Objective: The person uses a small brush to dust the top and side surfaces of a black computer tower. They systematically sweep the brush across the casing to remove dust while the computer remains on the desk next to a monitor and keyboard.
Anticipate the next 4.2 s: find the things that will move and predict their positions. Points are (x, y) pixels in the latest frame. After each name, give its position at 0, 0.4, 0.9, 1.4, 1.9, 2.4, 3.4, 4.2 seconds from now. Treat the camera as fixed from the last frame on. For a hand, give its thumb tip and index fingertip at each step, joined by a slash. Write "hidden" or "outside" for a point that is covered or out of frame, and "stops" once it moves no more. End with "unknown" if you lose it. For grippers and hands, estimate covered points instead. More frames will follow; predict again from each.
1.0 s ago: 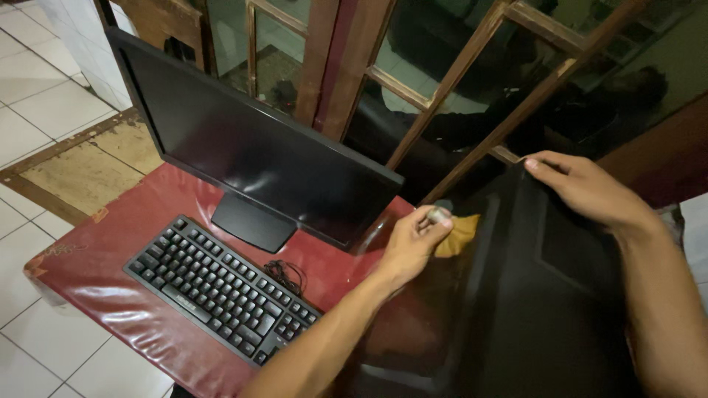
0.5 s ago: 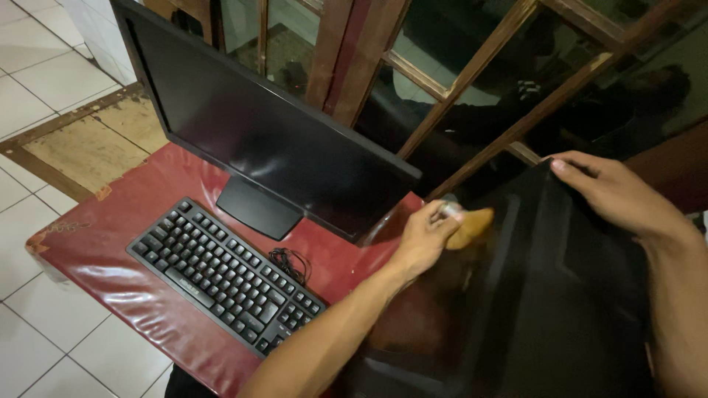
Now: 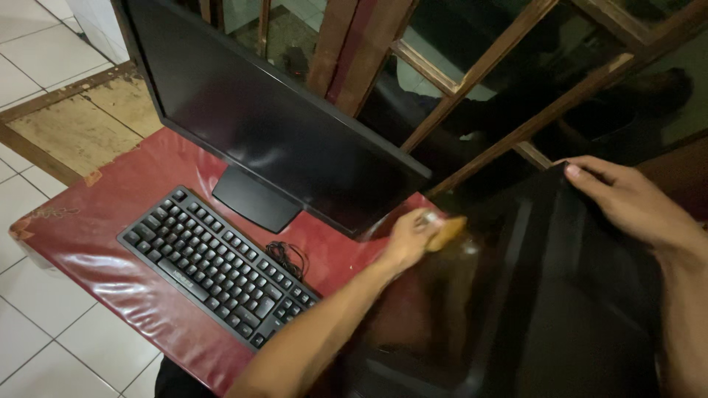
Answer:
small brush with yellow bristles: (441, 229) (438, 229) (462, 223) (501, 214) (495, 228) (477, 238) (483, 276) (454, 261)
left hand: (441, 223)/(439, 223) (433, 224)/(432, 221) (457, 219)/(458, 217) (493, 211)/(494, 208) (490, 222)/(492, 216) (477, 228)/(476, 232) (478, 273)/(478, 268) (454, 254)/(448, 255)

